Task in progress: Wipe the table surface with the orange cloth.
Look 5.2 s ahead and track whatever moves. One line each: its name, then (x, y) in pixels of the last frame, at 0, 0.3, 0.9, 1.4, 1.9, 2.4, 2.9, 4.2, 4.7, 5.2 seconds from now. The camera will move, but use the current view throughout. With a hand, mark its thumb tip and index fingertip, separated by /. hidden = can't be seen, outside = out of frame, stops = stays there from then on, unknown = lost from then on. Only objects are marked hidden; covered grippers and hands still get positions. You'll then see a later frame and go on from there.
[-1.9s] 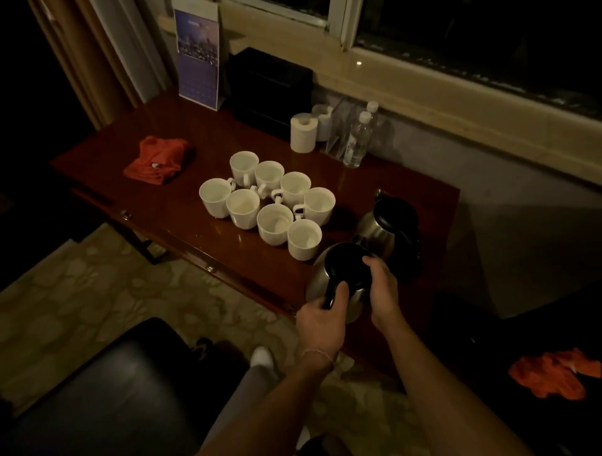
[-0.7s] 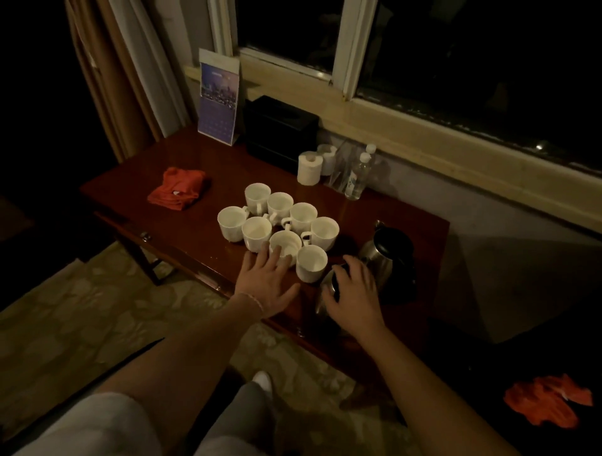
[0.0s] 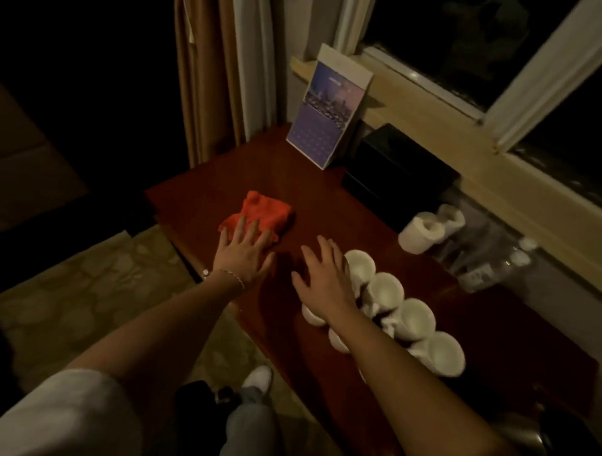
orange cloth: (260, 215) (268, 220) (256, 250) (241, 283) (235, 268) (205, 222) (197, 178) (215, 259) (192, 226) (185, 211)
left hand: (274, 250)/(268, 224) (267, 215)/(261, 192) (264, 238)/(254, 237) (251, 283)/(239, 279) (270, 280)/(262, 259) (229, 236)/(219, 205) (220, 177)/(210, 159) (228, 268)/(218, 241) (196, 217)/(190, 205) (149, 197)/(139, 195)
right hand: (295, 272)/(306, 245) (271, 220)/(278, 199) (273, 238)/(264, 229) (260, 277)/(249, 271) (270, 248)/(262, 237) (218, 220)/(215, 200) (213, 173)/(210, 155) (220, 268)/(214, 244) (195, 222)/(189, 202) (168, 211)/(155, 196)

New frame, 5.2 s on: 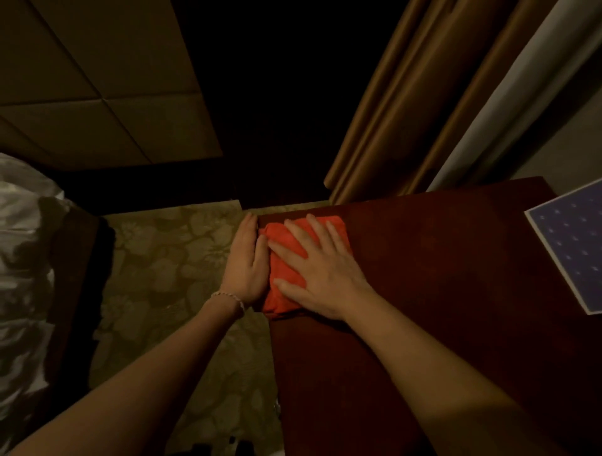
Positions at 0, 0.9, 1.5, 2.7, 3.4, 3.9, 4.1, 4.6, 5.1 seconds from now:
orange cloth: (303, 263) (348, 243) (433, 288) (421, 315) (515, 377) outside (489, 423) (555, 389) (555, 394)
left hand: (264, 232)/(255, 216) (280, 220)/(269, 210) (287, 221)/(279, 207) (378, 236)/(375, 211) (429, 307)/(432, 267) (411, 319)/(413, 279) (431, 312)/(429, 273) (435, 316)/(437, 272) (436, 317)/(439, 272)
right hand: (278, 281)/(272, 238) (321, 238)/(327, 209) (398, 296)/(413, 264) (392, 323)/(399, 284) (473, 373)/(496, 343) (401, 450)/(427, 414) (466, 405)/(484, 376) (530, 366)/(558, 351) (525, 362)/(565, 356)

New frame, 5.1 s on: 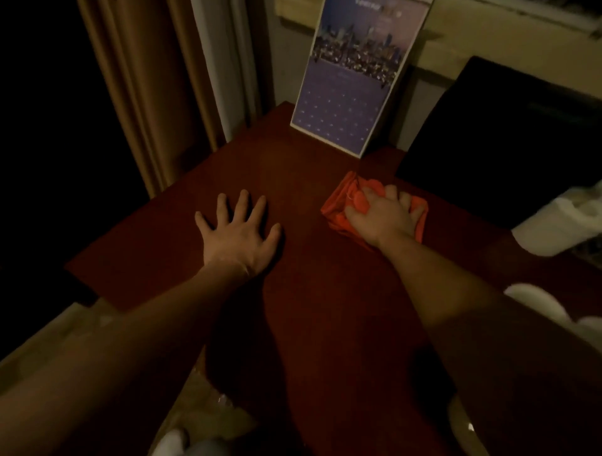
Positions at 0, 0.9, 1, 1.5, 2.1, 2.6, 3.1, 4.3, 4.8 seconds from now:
orange cloth: (373, 211) (357, 445) outside (351, 447) outside outside outside (377, 305) (394, 220)
left hand: (280, 221)/(263, 193) (309, 296)/(291, 258) (319, 303)/(307, 265) (306, 314)/(299, 273) (348, 340)/(332, 297) (354, 345)/(339, 295) (304, 308)/(293, 265) (321, 255)/(322, 223) (348, 202)/(344, 182)
right hand: (347, 205)/(362, 187) outside/(332, 378) outside/(338, 396) outside/(325, 382) outside outside outside/(281, 425) (341, 297)/(372, 272) (365, 212)/(376, 195)

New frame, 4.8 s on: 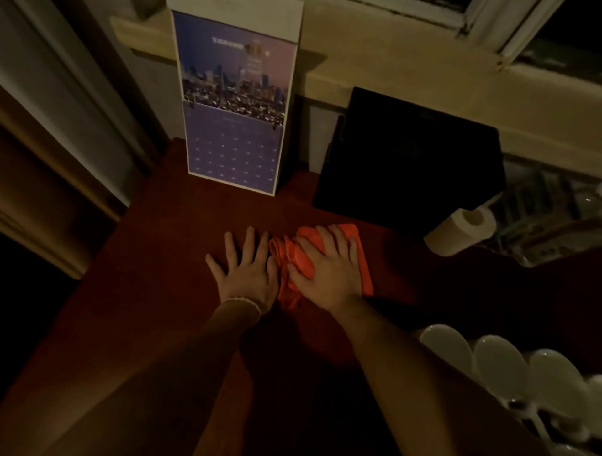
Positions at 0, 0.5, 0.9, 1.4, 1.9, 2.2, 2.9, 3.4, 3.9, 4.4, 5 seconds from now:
orange cloth: (320, 263) (351, 253) (304, 252) (198, 211) (186, 203) (213, 224) (342, 260) (409, 268) (432, 274) (449, 280) (473, 288)
left hand: (272, 255)/(264, 230) (270, 254)/(257, 226) (188, 251)/(178, 220) (155, 258)/(138, 225) (159, 256)/(148, 232) (158, 254)/(143, 227) (325, 269)/(312, 237) (387, 284)/(374, 250) (408, 304)/(397, 260) (407, 309)/(405, 266) (423, 308)/(426, 258)
right hand: (290, 265)/(298, 237) (331, 246)/(346, 226) (267, 244)/(299, 222) (174, 206)/(195, 187) (153, 193)/(179, 176) (191, 225)/(202, 200) (335, 289)/(324, 254) (402, 301)/(386, 265) (427, 309)/(410, 271) (451, 319)/(428, 285) (484, 326)/(456, 301)

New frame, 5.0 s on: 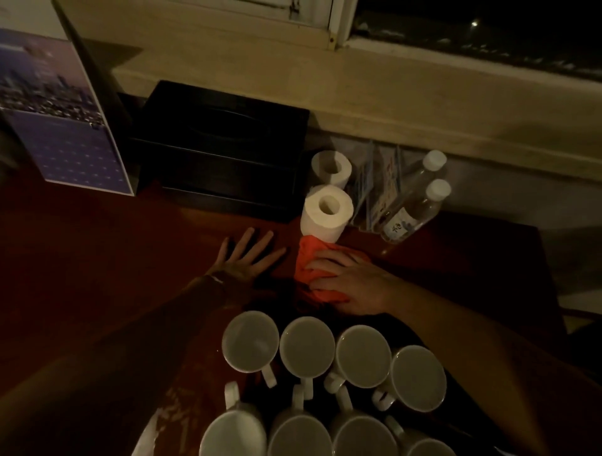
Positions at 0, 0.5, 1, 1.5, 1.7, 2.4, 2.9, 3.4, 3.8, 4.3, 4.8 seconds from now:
orange cloth: (327, 271) (347, 276) (380, 282) (413, 279) (427, 279) (462, 260) (465, 254) (456, 230) (529, 260) (485, 273) (513, 246)
left hand: (280, 294)/(285, 245) (295, 297)/(296, 248) (294, 297)/(304, 251) (324, 297)/(337, 284) (348, 296)/(357, 282) (406, 303)/(408, 267) (414, 296)/(408, 264) (412, 299)/(404, 266) (407, 299)/(401, 266) (402, 290)/(397, 264) (417, 297)/(412, 257)
right hand: (336, 307)/(309, 285) (369, 316)/(337, 294) (396, 318)/(362, 295) (417, 316)/(387, 289) (426, 315)/(397, 285) (464, 293)/(438, 253) (434, 285)/(430, 256) (433, 247)/(427, 227) (492, 262)/(494, 241) (452, 301)/(443, 271) (476, 247)/(477, 222)

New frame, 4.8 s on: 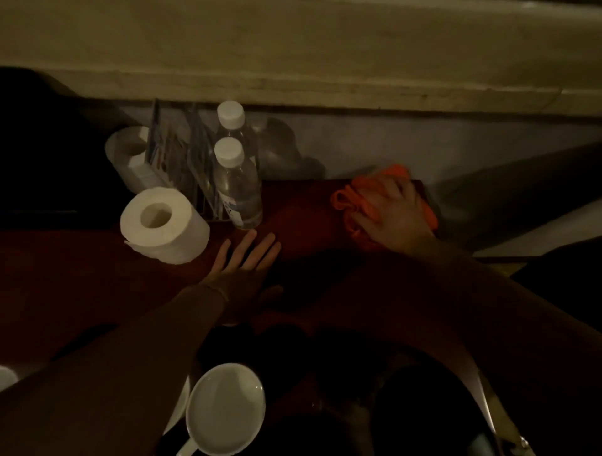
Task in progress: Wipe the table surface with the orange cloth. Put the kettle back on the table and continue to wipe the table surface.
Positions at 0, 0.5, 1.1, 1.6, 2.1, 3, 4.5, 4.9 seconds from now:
orange cloth: (386, 207) (393, 271) (365, 245) (443, 313) (407, 272) stops
left hand: (281, 289)/(279, 241) (286, 288)/(280, 242) (280, 286)/(278, 241) (282, 285)/(278, 241) (291, 297)/(285, 250) (351, 296)/(383, 339) unknown
right hand: (350, 215)/(353, 185) (361, 300)/(352, 265) (339, 278)/(329, 244) (404, 339)/(404, 299) (364, 284)/(375, 252) (512, 446)/outside unknown

